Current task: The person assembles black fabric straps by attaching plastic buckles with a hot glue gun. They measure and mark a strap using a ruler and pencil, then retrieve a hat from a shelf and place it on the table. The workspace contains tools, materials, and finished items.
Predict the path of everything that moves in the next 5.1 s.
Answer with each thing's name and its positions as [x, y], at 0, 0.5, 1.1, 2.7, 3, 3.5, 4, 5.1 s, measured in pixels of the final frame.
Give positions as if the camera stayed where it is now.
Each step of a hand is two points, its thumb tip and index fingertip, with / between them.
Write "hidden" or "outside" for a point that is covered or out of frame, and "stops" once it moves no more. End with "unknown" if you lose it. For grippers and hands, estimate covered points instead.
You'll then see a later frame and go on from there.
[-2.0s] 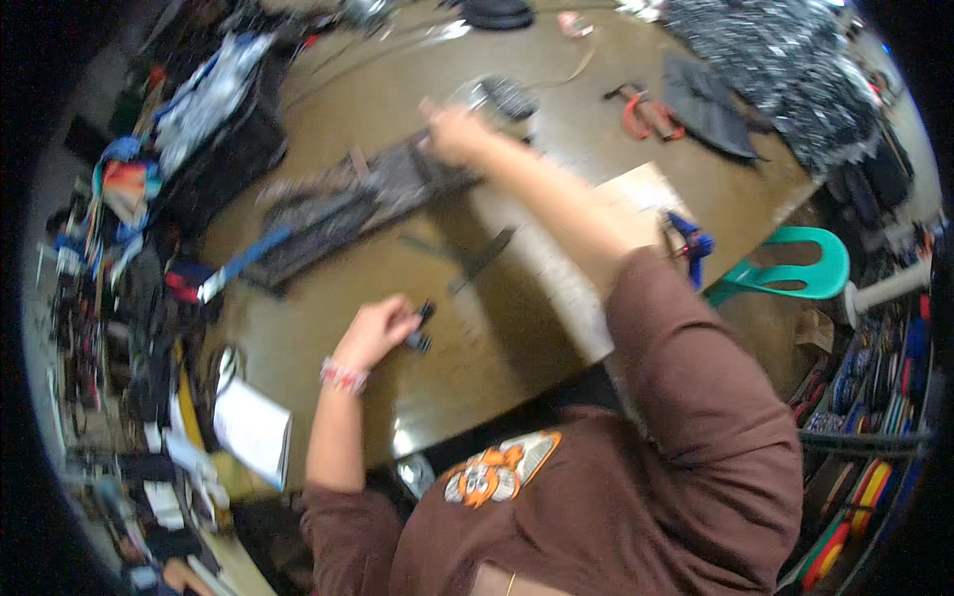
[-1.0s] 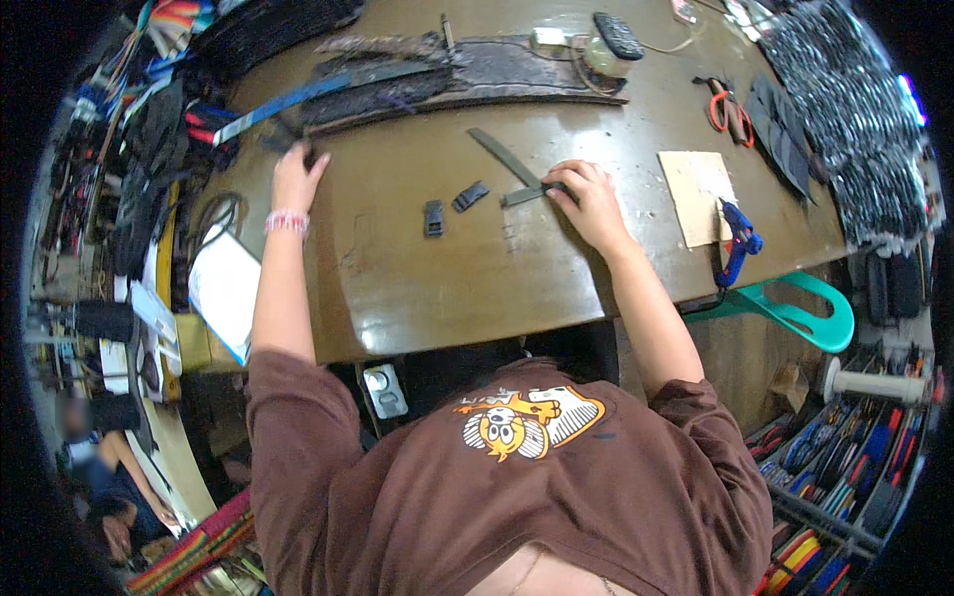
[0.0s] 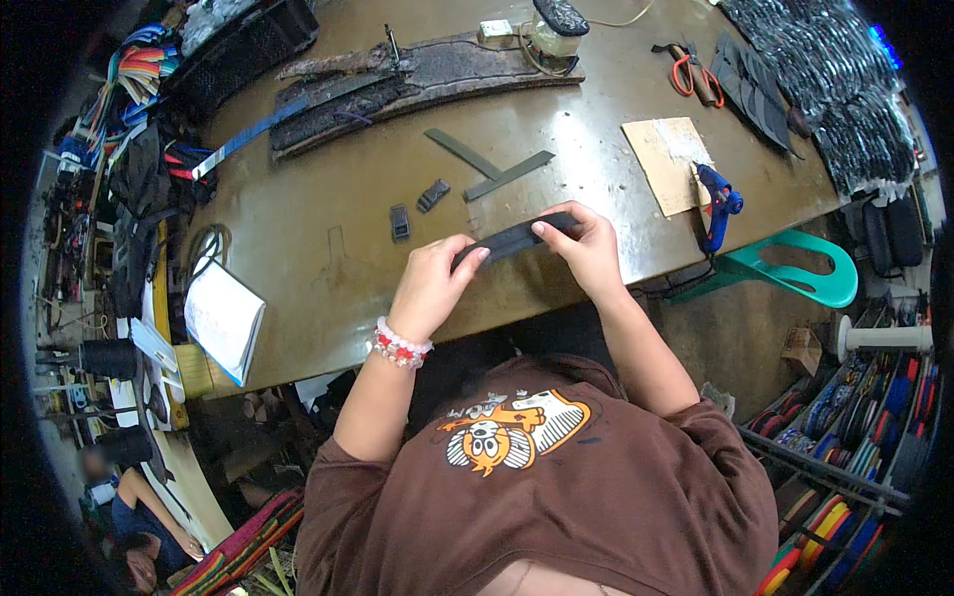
black plastic buckle: [400, 222] [400, 222] [451, 183] [498, 249] [496, 260] [507, 265] [489, 258] [485, 258]
black webbing strap: [514, 237] [505, 221] [554, 210] [540, 301] [536, 264] [538, 298] [518, 304] [510, 238]
left hand: [481, 255]/[474, 257] [456, 227]/[454, 228] [444, 187]/[453, 179] [485, 239]/[493, 228] [493, 252]/[500, 239] [500, 258]/[511, 246] [486, 252]/[496, 242] [503, 256]/[509, 245]
right hand: [538, 223]/[539, 217] [556, 210]/[564, 203] [561, 215]/[559, 204] [522, 249]/[513, 255] [513, 271]/[518, 272] [527, 272]/[538, 258] [518, 266]/[526, 261] [529, 285]/[528, 268]

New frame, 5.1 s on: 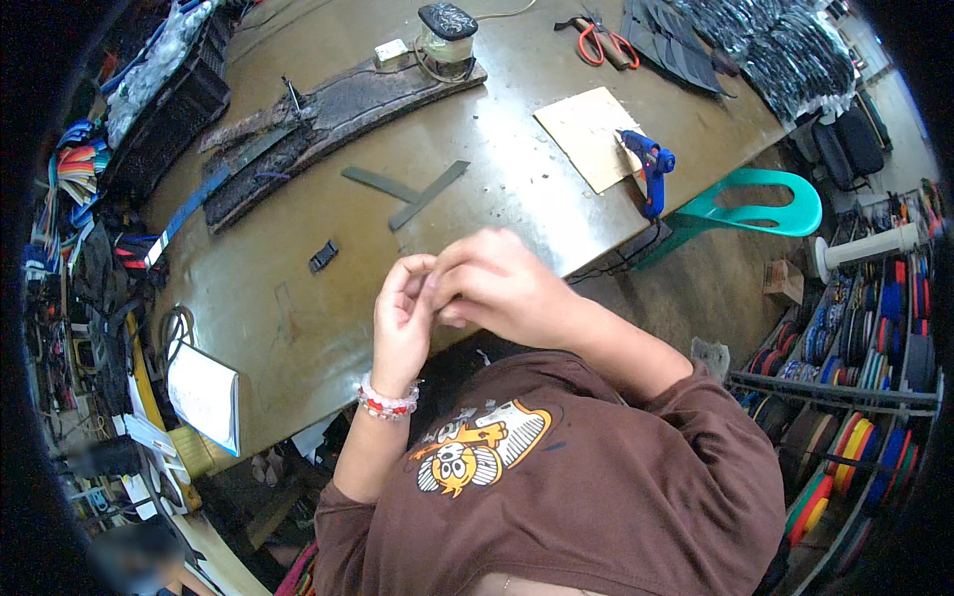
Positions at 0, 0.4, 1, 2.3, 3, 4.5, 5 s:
black plastic buckle: [410, 289] [410, 289] [360, 297] [368, 289] [375, 312] [358, 325] [357, 329]
black webbing strap: [426, 265] [416, 245] [392, 273] [404, 266] [437, 280] [408, 307] [401, 301]
blue hot glue gun: [650, 165] [665, 117] [520, 292] [649, 158] stops
left hand: [434, 278]/[439, 266] [387, 282]/[411, 255] [345, 292]/[371, 272] [347, 285]/[374, 271] [386, 314]/[384, 290] [378, 312]/[365, 310] [371, 328]/[360, 328]
right hand: [462, 303]/[455, 287] [655, 126]/[670, 135] [508, 327]/[524, 290] [491, 325]/[476, 297] [448, 278]/[444, 288] [397, 316]/[403, 302] [593, 53]/[610, 47]

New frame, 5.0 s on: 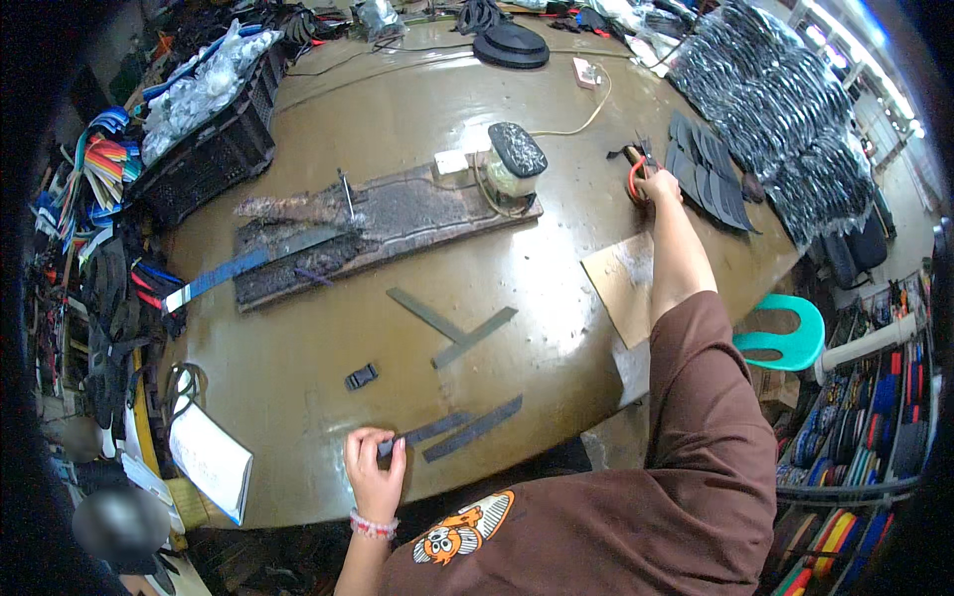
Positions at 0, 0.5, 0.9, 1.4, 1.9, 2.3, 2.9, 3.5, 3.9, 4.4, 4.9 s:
black plastic buckle: [386, 446] [387, 452] [380, 448] [392, 441] [379, 424] [362, 432] stops
black webbing strap: [434, 429] [434, 430] [429, 430] [429, 428] [417, 407] stops
black webbing strap: [474, 429] [474, 429] [474, 429] [474, 429] [474, 429] hidden hidden hidden hidden hidden [513, 457]
orange-handled scissors: [641, 177] [686, 187] stops
wooden-handled hammer: [634, 159] [634, 159] [659, 129] [469, 432] [540, 323] [568, 334] stops
left hand: [397, 444]/[387, 442] [399, 450]/[389, 442] [397, 439]/[387, 435] [403, 431]/[396, 428] [389, 420]/[378, 410] [469, 444]/[457, 431] [392, 446]/[391, 440] [411, 450]/[409, 447] [420, 456]/[416, 451] [426, 462]/[423, 454] [437, 468]/[437, 449]
right hand: [635, 179]/[650, 172] [664, 163]/[676, 161] [654, 127]/[648, 131] [487, 463]/[463, 427] [554, 350]/[542, 323] [475, 446]/[458, 421] [501, 478]/[482, 461] [477, 439]/[468, 423] [475, 438]/[475, 426] [484, 441]/[491, 437] [503, 474]/[508, 500]

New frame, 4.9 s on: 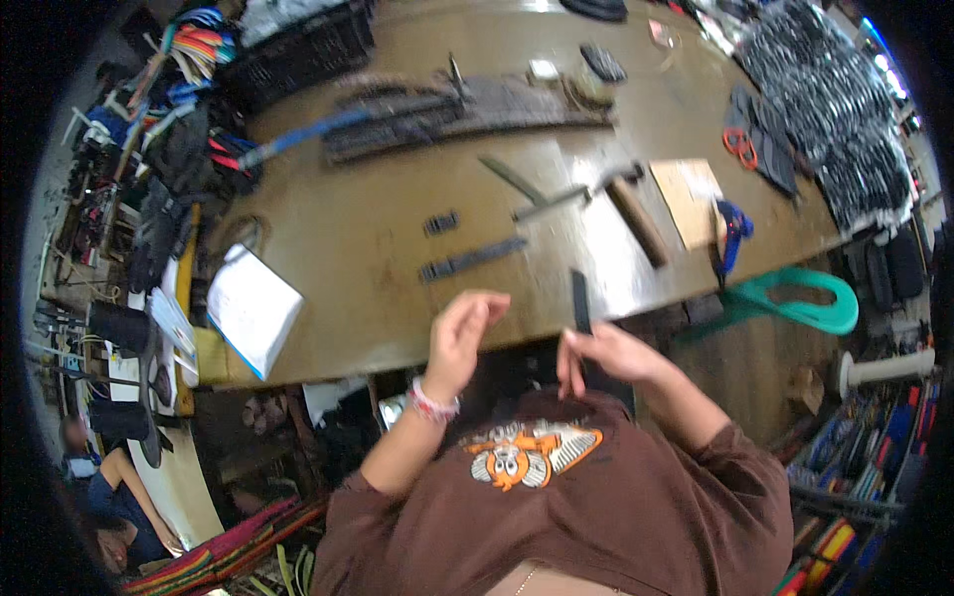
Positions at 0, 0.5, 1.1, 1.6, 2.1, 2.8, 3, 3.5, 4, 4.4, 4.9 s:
black plastic buckle: [440, 223] [440, 223] [450, 222] [517, 251] [522, 274] [402, 245] [413, 250] [410, 246] [406, 245] hidden hidden
black webbing strap: [581, 304] [517, 304] [610, 270] [586, 247] [597, 266] [789, 430] hidden hidden hidden [579, 189] [586, 233]
left hand: [501, 316]/[502, 301] [491, 276]/[482, 257] [459, 217]/[456, 203] [516, 257]/[522, 241] [519, 279]/[521, 258] [410, 247]/[402, 235] [419, 250]/[411, 241] [416, 244]/[407, 237] [411, 246]/[402, 236] [512, 32]/[492, 22] [474, 18]/[469, 30]
right hand: [562, 339]/[558, 379] [547, 344]/[541, 361] [590, 269]/[595, 259] [552, 246]/[553, 234] [551, 274]/[553, 263] [867, 363]/[856, 371] [836, 397]/[821, 397] [809, 403]/[813, 398] [778, 308]/[805, 248] [540, 166]/[534, 138] [538, 207]/[537, 174]

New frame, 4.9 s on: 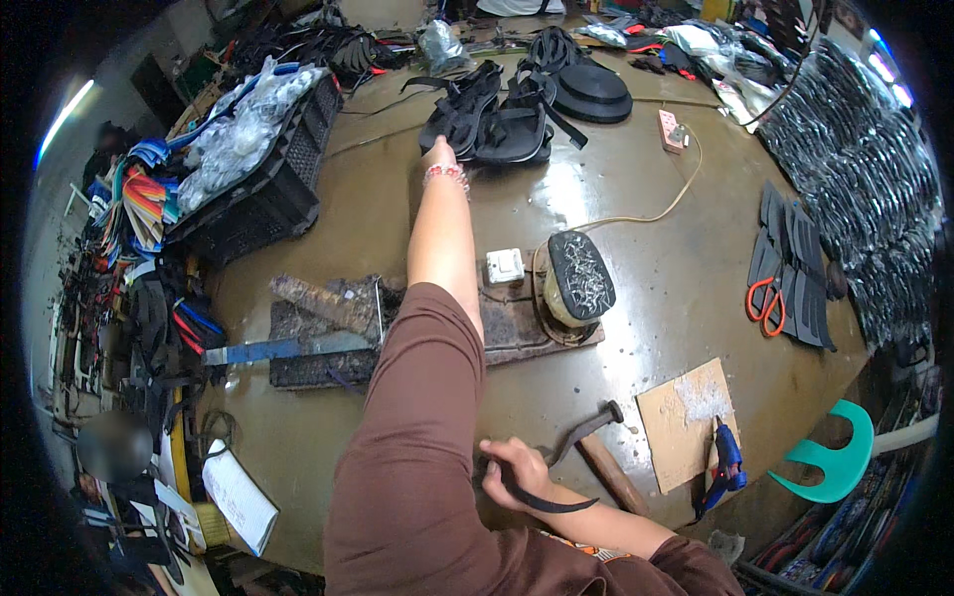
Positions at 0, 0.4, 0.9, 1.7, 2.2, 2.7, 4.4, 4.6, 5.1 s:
black webbing strap: [537, 499] [553, 464] [553, 412] [537, 448] [524, 474] [529, 496] [559, 409] [562, 415] [565, 419]
pair of black sandals: [461, 113] [389, 83] outside hidden hidden hidden outside stops
pair of black sandals: [517, 122] [517, 122] [517, 122] [517, 122] [517, 122] [530, 118] outside [166, 592] [182, 589]
left hand: [442, 134]/[441, 146] [355, 119]/[364, 123] outside [178, 568]/[175, 556] [469, 142]/[460, 153] [510, 127]/[488, 150] unknown
right hand: [489, 463]/[483, 442] [512, 429]/[503, 409] [511, 397]/[494, 380] [490, 432]/[477, 414] [473, 457]/[463, 443] [475, 476]/[469, 462] [514, 407]/[499, 402] [521, 409]/[505, 405] [523, 414]/[510, 410]

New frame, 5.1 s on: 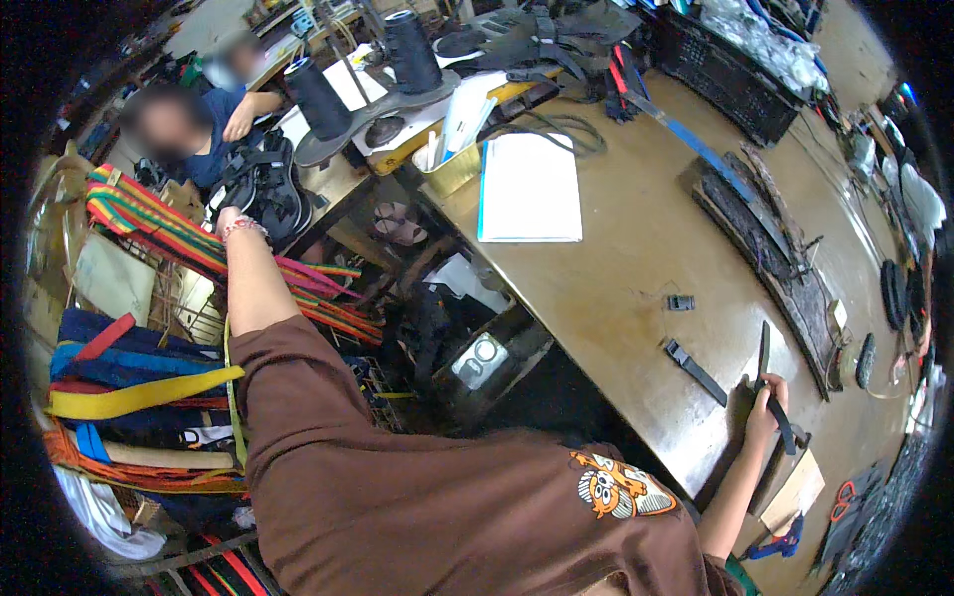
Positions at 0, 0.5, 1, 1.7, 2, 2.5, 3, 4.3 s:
black plastic buckle: [680, 302] [680, 302] [680, 302] [725, 372] [738, 413] [737, 418] [728, 423] [724, 406]
black webbing strap: [780, 417] [816, 419] [790, 416] outside [767, 462] [758, 458] [758, 467] [754, 402]
pair of black sandals: [258, 179] [332, 223] stops
left hand: [222, 200]/[221, 210] [461, 494]/[482, 523] [642, 500]/[649, 496] [727, 382]/[739, 373] [740, 418]/[750, 409] [736, 422]/[748, 411] [728, 423]/[739, 415] [726, 415]/[733, 403]
right hand: [765, 389]/[762, 379] [800, 382]/[803, 368] [776, 383]/[779, 382] outside [761, 436]/[767, 430] [751, 444]/[755, 438] [741, 442]/[743, 438] [725, 432]/[739, 437]

